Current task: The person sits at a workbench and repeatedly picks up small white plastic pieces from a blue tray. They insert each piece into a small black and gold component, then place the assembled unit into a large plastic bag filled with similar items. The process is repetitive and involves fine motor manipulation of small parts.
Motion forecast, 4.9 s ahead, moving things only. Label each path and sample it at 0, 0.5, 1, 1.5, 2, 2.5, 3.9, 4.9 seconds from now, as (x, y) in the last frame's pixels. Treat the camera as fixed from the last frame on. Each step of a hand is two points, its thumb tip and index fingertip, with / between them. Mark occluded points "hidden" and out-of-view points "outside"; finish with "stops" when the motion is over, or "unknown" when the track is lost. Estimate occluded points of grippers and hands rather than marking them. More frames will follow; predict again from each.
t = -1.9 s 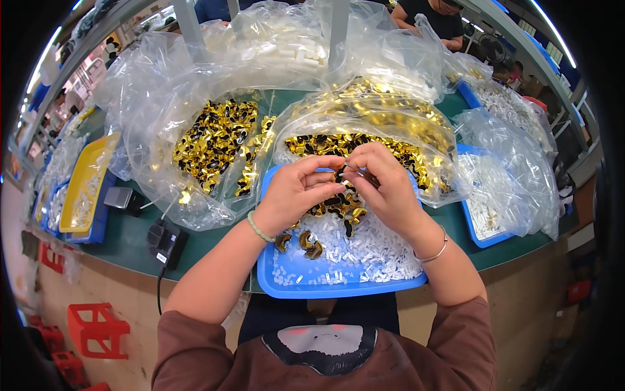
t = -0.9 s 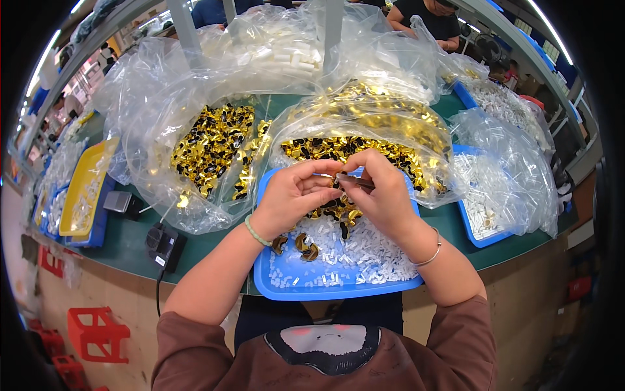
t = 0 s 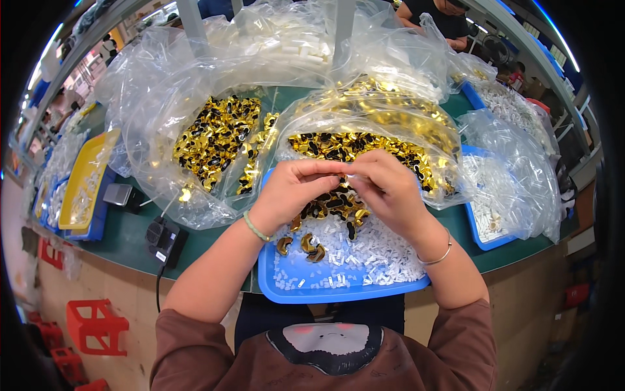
metal tweezers: (388, 170) (413, 161) (385, 173) (376, 171) (368, 180) (363, 188) (384, 184) (366, 217)
curved black and gold component: (343, 179) (330, 165) (325, 162) (327, 161) (330, 168) (326, 167) (322, 163) (333, 165)
left hand: (335, 181)/(345, 170) (325, 167)/(335, 157) (316, 163)/(329, 153) (319, 162)/(332, 151) (323, 169)/(334, 156) (318, 169)/(331, 156) (319, 163)/(329, 152) (332, 170)/(337, 155)
right hand: (354, 182)/(350, 167) (411, 145)/(396, 146) (370, 174)/(368, 162) (367, 172)/(364, 164) (361, 182)/(359, 173) (355, 191)/(353, 181) (386, 189)/(382, 187) (372, 226)/(371, 217)

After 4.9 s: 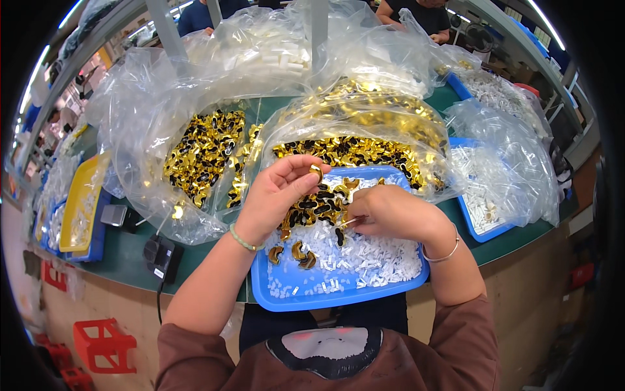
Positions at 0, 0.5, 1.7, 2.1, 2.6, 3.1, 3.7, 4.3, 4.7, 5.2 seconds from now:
metal tweezers: (355, 220) (359, 201) (358, 178) (356, 174) (357, 170) (358, 172) (363, 174) (376, 163) (365, 182) (364, 185)
curved black and gold component: (316, 172) (321, 178) (324, 184) (324, 182) (325, 181) (324, 181) (330, 190) (231, 135) hidden hidden
curved black and gold component: hidden hidden hidden hidden hidden hidden hidden hidden (353, 183) (339, 190)
left hand: (315, 177)/(320, 162) (315, 180)/(322, 164) (325, 193)/(327, 177) stops
right hand: (363, 229)/(361, 220) (362, 212)/(359, 205) (343, 189)/(342, 184) (341, 183)/(337, 180) (342, 183)/(336, 182) (343, 185)/(341, 183) (343, 190)/(342, 191) (354, 169)/(353, 167) (362, 189)/(361, 179) (357, 203)/(355, 196)

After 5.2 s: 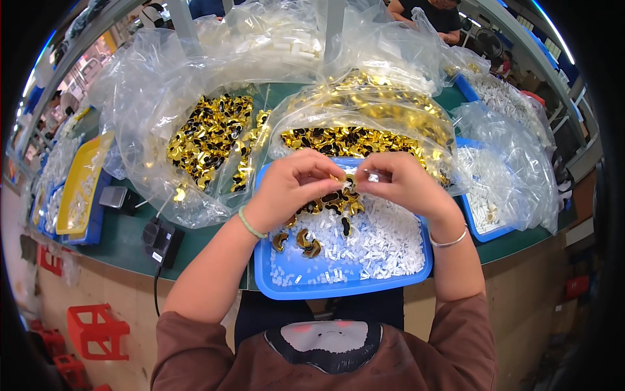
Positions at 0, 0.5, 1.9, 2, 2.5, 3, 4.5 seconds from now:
metal tweezers: (373, 176) (363, 210) (372, 183) (369, 184) (371, 183) hidden (378, 181)
curved black and gold component: (349, 180) (330, 160) (339, 173) (338, 172) (339, 173) (335, 167) (325, 154)
left hand: (334, 187)/(340, 173) (328, 171)/(332, 157) (336, 181)/(340, 170) (335, 180)/(340, 170) (335, 181)/(340, 171) (334, 174)/(337, 165) (321, 160)/(325, 142)
right hand: (366, 194)/(363, 187) (365, 221)/(362, 212) (357, 180)/(360, 173) (358, 179)/(361, 174) (356, 183)/(360, 177) (355, 183)/(353, 175) (373, 189)/(372, 182)

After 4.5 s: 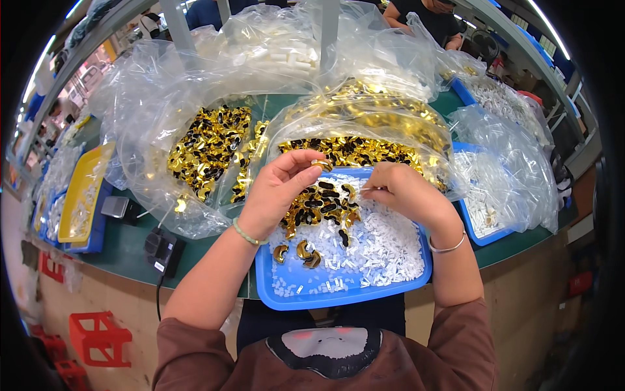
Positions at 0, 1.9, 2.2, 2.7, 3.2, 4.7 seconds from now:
metal tweezers: (374, 189) (356, 189) (361, 188) (382, 176) (400, 148) (357, 187)
curved black and gold component: (321, 164) (335, 178) (332, 181) (332, 182) (333, 184) (323, 174)
left hand: (317, 170)/(321, 152) (324, 176)/(339, 169) (320, 175)/(336, 167) (325, 188)/(340, 172) (328, 187)/(342, 175) (316, 176)/(330, 161)
right hand: (370, 197)/(368, 190) (340, 188)/(345, 176) (343, 193)/(339, 171) (362, 168)/(354, 162) (392, 150)/(388, 146) (349, 189)/(347, 182)

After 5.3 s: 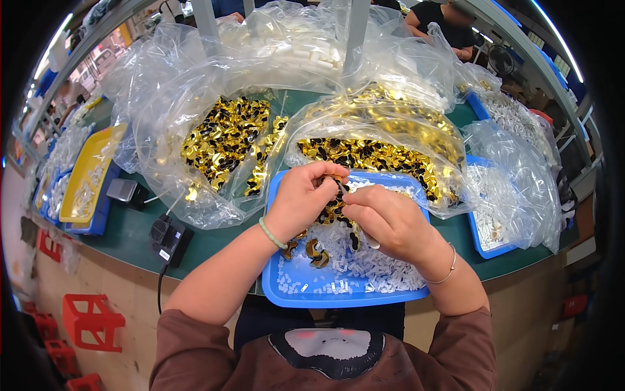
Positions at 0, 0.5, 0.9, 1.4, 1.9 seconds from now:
metal tweezers: (359, 215) (386, 192) (371, 193) (365, 197) (365, 195)
left hand: (330, 182)/(345, 175) (327, 171)/(343, 159) (330, 175)/(347, 163) stops
right hand: (358, 223)/(352, 210) (369, 191)/(372, 184) (360, 192)/(361, 184) (359, 197)/(358, 190) (360, 197)/(357, 191)

